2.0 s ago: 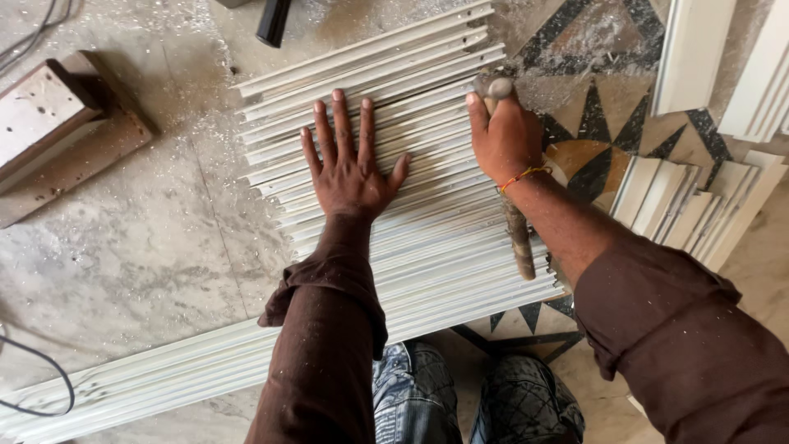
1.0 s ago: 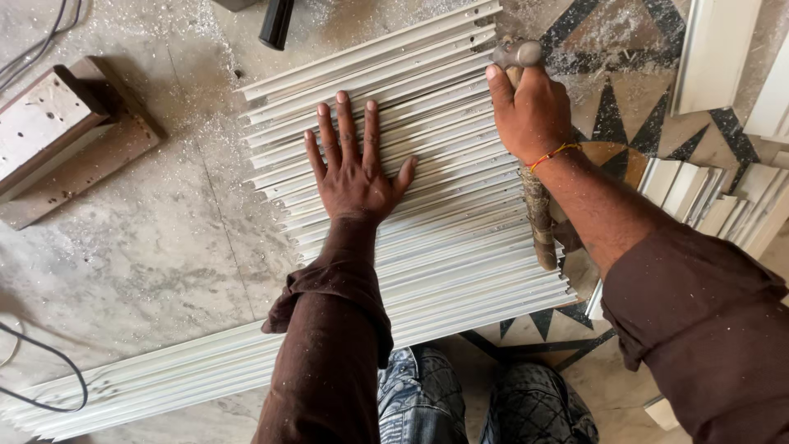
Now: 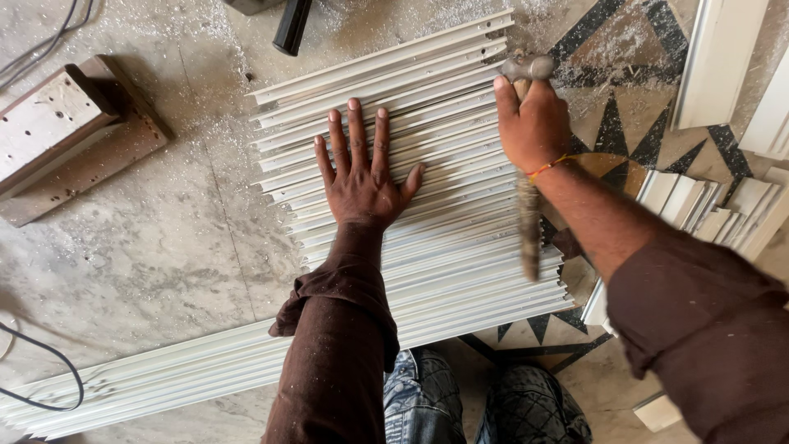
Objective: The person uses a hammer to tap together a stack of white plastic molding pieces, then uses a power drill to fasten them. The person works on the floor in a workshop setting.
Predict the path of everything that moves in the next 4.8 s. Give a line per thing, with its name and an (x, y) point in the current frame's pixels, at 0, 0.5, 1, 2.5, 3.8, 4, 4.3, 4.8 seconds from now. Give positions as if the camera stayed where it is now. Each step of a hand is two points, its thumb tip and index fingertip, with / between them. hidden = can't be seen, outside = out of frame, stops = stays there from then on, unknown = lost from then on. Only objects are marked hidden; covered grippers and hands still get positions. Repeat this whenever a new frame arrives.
ball-peen hammer with wooden handle: (526, 166) (505, 174) (487, 190) (526, 112) (493, 117) (483, 116) (481, 119) (475, 126)
left hand: (421, 167)/(382, 110) (420, 162)/(380, 107) (421, 164)/(380, 105) (389, 41)/(358, 31) stops
right hand: (502, 79)/(515, 74) (478, 88)/(491, 92) (474, 113)/(472, 128) (493, 16)/(512, 5) (480, 9)/(499, 7) (480, 9)/(500, 2) (463, 15)/(486, 6) (450, 23)/(470, 17)

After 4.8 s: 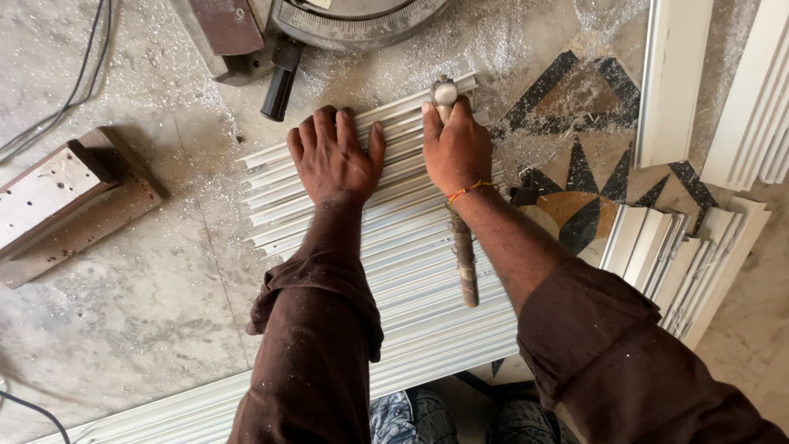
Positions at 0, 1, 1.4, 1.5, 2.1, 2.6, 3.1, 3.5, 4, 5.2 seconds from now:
ball-peen hammer with wooden handle: (455, 191) (508, 196) (499, 194) (509, 194) (500, 200) (541, 184) (561, 172) (485, 203) (456, 208) (423, 211)
left hand: (373, 123)/(343, 117) (384, 130)/(343, 90) stops
right hand: (426, 105)/(444, 98) (479, 122)/(483, 113) (468, 126)/(482, 105) (470, 127)/(482, 104) (467, 126)/(483, 99) (481, 128)/(497, 110) (494, 132)/(495, 108) (458, 143)/(467, 120) (444, 132)/(461, 118) (417, 140)/(434, 131)

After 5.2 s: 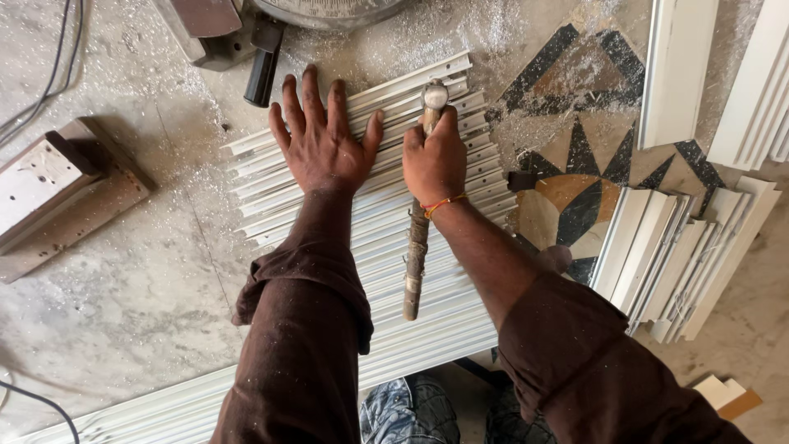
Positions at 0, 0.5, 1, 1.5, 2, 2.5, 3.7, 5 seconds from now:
ball-peen hammer with wooden handle: (422, 200) (512, 183) (535, 165) (536, 152) (527, 156) (530, 165) (540, 192) (560, 194)
left hand: (376, 114)/(335, 78) (376, 115)/(336, 82) (376, 113)/(335, 88) (377, 115)/(336, 100) (377, 114)/(333, 95) (374, 115)/(330, 95) (373, 110)/(327, 90) (456, 280)/(444, 218)
right hand: (414, 127)/(431, 117) (466, 123)/(469, 104) (489, 126)/(483, 112) (502, 126)/(518, 81) (481, 128)/(487, 84) (482, 141)/(482, 98) (503, 167)/(507, 129) (539, 170)/(579, 132)

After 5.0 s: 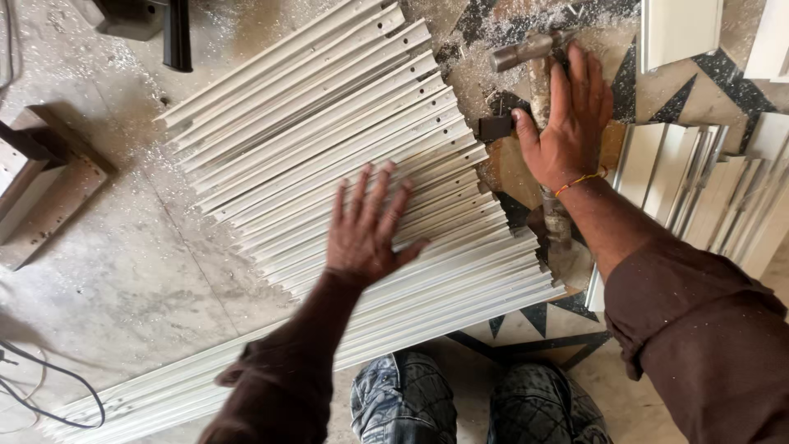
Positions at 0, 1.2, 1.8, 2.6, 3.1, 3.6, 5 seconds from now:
ball-peen hammer with wooden handle: (547, 142) (524, 153) (524, 153) (524, 153) (524, 153) (524, 153) (561, 176)
white plastic molding strip: (357, 189) (368, 175) (260, 315) (286, 285) (380, 145) (345, 154) (350, 184)
left hand: (422, 244)/(401, 178) (431, 247)/(413, 184) (416, 246)/(396, 184) (409, 229)/(397, 179) (423, 247)/(406, 184) (425, 247)/(409, 183) (423, 237)/(405, 180)
right hand: (517, 115)/(556, 63) (475, 162)/(491, 131) outside/(226, 397) (317, 395)/(331, 279) (489, 100)/(481, 76) (461, 109)/(462, 86) (552, 136)/(560, 110)

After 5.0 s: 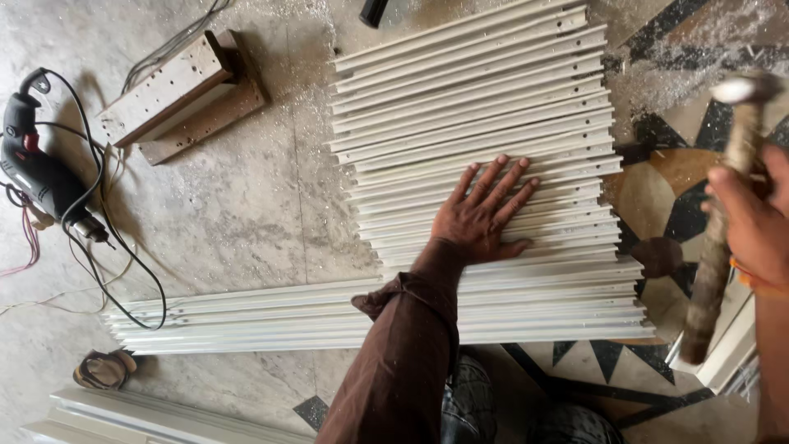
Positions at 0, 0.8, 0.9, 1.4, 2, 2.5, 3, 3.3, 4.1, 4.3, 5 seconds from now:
ball-peen hammer with wooden handle: (725, 216) outside outside (684, 390) (630, 355) (458, 106) (465, 88) (461, 84) (677, 174) (687, 157) hidden
left hand: (533, 242)/(536, 179) (502, 252)/(484, 188) (478, 297)/(472, 239) (388, 361)/(386, 321) (413, 302)/(376, 248) (419, 143)/(384, 78) (416, 138)/(384, 76) (416, 138)/(384, 75) (412, 149)/(377, 88) (411, 139)/(372, 78) (410, 138)/(369, 76)
right hand: (717, 174)/(733, 149) (651, 438)/(659, 431) (650, 427)/(656, 421) (663, 348)/(671, 339) (590, 297)/(606, 278) (443, 106)/(452, 79) (451, 108)/(466, 79) (449, 101)/(467, 73) (663, 105)/(698, 100) (655, 114)/(694, 89) outside

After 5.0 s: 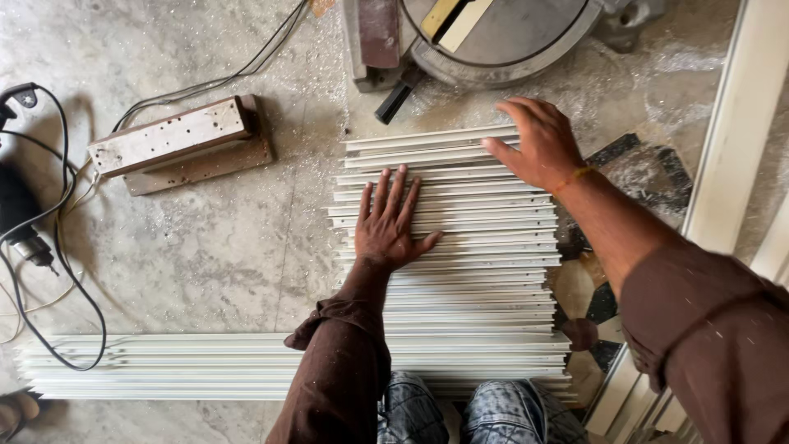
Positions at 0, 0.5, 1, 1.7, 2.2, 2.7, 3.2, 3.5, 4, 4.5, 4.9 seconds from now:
ball-peen hammer with wooden handle: hidden hidden hidden (636, 290) (427, 341) (369, 310) (361, 247) (358, 233) (347, 228) (332, 226) (326, 217)
left hand: (442, 233)/(417, 176) (445, 236)/(423, 179) (445, 234)/(423, 178) (455, 238)/(436, 180) (431, 299)/(480, 302) (368, 289)/(382, 268) (356, 206)/(372, 212) (353, 192)/(369, 212) (352, 190)/(354, 216) (344, 191)/(336, 209) (340, 190)/(330, 205)
right hand: (487, 143)/(501, 103) (461, 165)/(471, 133) (458, 161)/(467, 131) (610, 255)/(643, 235) (477, 294)/(455, 270) (463, 183)/(480, 146) (454, 169)/(482, 137) (452, 166)/(480, 136) (449, 165)/(477, 135) (450, 167)/(475, 137) (447, 170)/(478, 144)

